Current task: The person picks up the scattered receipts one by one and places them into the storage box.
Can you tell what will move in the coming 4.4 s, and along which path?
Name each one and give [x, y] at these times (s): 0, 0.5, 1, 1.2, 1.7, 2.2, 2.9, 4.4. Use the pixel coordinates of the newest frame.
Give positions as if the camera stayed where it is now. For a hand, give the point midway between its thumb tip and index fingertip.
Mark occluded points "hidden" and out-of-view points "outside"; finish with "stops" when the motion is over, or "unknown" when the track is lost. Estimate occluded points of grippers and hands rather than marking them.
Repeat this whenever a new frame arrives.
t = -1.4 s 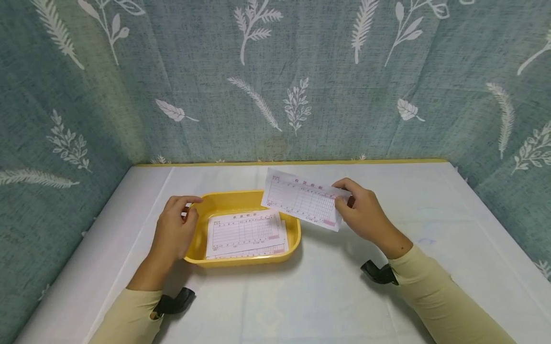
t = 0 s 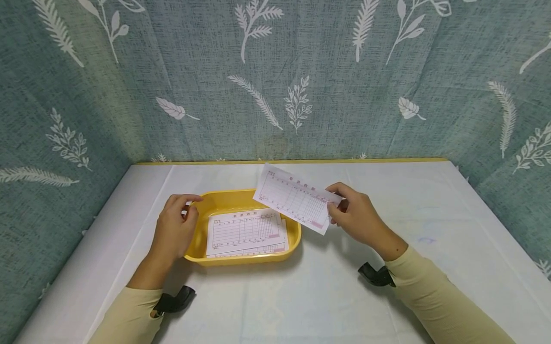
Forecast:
white paper receipt with red print: [296, 199] [293, 201] [289, 206] [287, 210] [280, 219] [272, 226] [261, 227] [255, 233]
right hand: [318, 200] [316, 202] [311, 205] [309, 207] [300, 212] [292, 217] [279, 215] [273, 218]

